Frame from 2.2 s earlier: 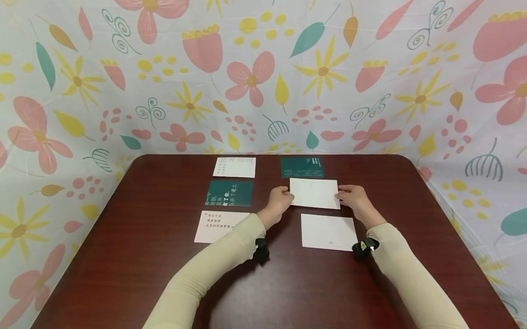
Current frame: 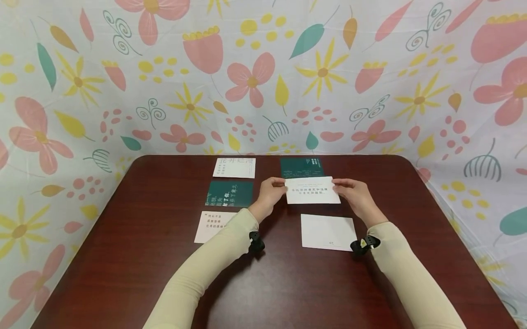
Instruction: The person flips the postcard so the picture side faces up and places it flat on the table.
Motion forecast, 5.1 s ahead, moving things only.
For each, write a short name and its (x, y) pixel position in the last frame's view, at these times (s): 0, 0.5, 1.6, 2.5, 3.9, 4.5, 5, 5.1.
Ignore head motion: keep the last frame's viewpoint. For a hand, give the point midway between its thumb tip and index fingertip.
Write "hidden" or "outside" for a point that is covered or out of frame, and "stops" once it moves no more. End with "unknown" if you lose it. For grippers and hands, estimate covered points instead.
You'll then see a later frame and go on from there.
postcard with dark green front and white back: (329, 232) (329, 232) (329, 232) (329, 232) (327, 233) (325, 226) (322, 219) (321, 218)
left hand: (296, 184) (298, 189) (296, 191) (300, 191) (314, 228) (306, 222) (305, 217) (304, 216)
right hand: (341, 183) (338, 189) (334, 192) (337, 190) (357, 224) (357, 220) (356, 213) (356, 213)

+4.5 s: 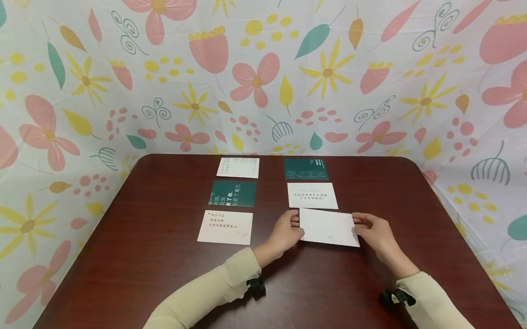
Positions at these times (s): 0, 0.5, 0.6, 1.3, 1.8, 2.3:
postcard with dark green front and white back: (329, 228) (325, 220) (324, 219) (322, 212) (321, 219) (319, 227)
left hand: (309, 222) (308, 218) (307, 216) (302, 207) (303, 217) (307, 226)
right hand: (361, 221) (360, 215) (360, 214) (356, 208) (352, 213) (349, 225)

